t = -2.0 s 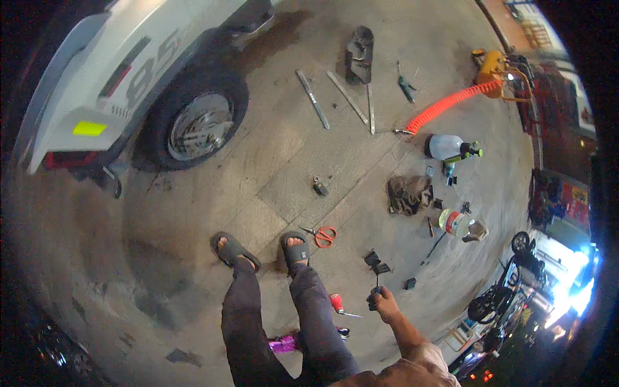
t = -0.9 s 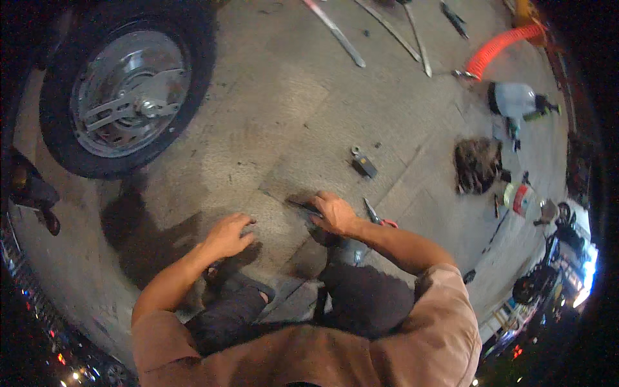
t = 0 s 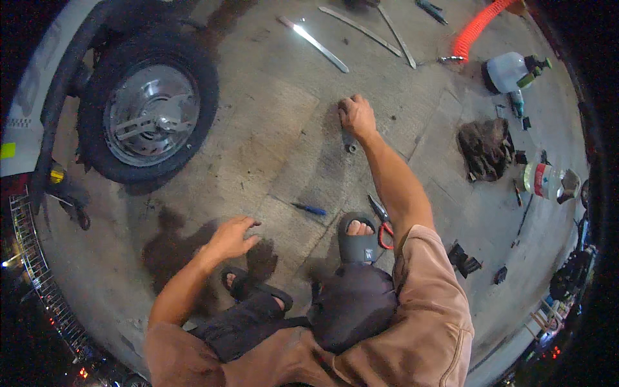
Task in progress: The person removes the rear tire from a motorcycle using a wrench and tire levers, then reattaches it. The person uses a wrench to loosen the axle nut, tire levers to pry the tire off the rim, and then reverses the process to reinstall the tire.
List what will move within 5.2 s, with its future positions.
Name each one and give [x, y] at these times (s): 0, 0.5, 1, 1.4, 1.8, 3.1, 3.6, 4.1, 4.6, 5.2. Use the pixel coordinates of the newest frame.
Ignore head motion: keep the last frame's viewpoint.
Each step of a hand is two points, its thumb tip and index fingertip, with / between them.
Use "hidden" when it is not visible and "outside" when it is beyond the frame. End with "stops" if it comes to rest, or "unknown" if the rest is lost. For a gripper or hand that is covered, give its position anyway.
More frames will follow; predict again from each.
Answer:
small tire valve piece: [342, 105] [252, 137] [253, 153] [256, 156] [260, 163] [267, 178] [270, 178] [289, 152] [233, 121] [176, 72]
left hand: [255, 237]/[256, 222] [240, 139]/[247, 129] [244, 150]/[246, 147] [243, 158]/[249, 150] [245, 169]/[253, 154] [255, 185]/[263, 173] [257, 186]/[264, 169] [279, 153]/[280, 147] [228, 119]/[230, 119] [170, 74]/[173, 75]
right hand: [343, 113]/[344, 103] [252, 141]/[257, 136] [255, 159]/[262, 151] [260, 161]/[262, 148] [262, 173]/[261, 151] [272, 189]/[272, 177] [276, 186]/[275, 175] [295, 161]/[295, 147] [303, 195]/[300, 185] [196, 71]/[195, 58]

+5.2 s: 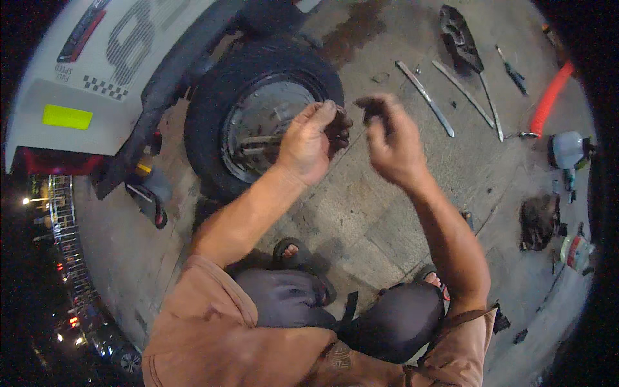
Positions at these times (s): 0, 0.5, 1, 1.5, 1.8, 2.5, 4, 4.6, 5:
blue-handled valve core screwdriver: hidden [319, 128] [320, 97] [320, 72] [303, 65] [296, 72] [285, 79] [286, 72] hidden
left hand: [329, 107]/[333, 109] [242, 126]/[242, 129] [212, 132]/[185, 123] [216, 129]/[189, 118] [218, 130]/[190, 119] [217, 128]/[190, 119] [220, 130]/[192, 118] [228, 119]/[200, 100] [238, 124]/[195, 97]
right hand: [365, 119]/[364, 104] [273, 103]/[280, 105] [266, 95]/[268, 97] [318, 47]/[312, 50] [295, 60]/[296, 58] [291, 69]/[292, 63] [283, 72]/[284, 65] stops

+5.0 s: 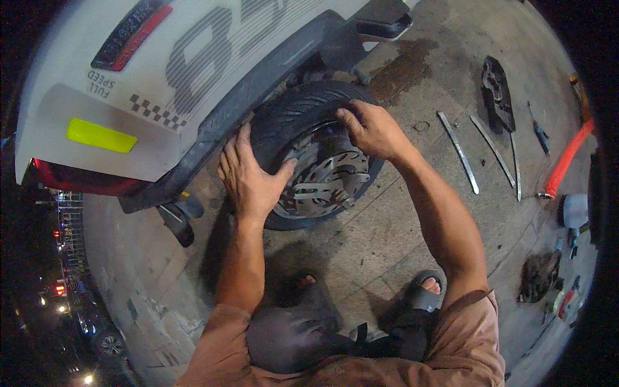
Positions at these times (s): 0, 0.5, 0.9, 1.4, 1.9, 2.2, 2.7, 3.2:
right hand: [340, 119]/[344, 110] [340, 119]/[342, 110] [340, 118]/[342, 115] [340, 115]/[341, 110] [340, 118]/[345, 110] [338, 121]/[343, 115] [333, 124]/[337, 115] [334, 131]/[338, 120]

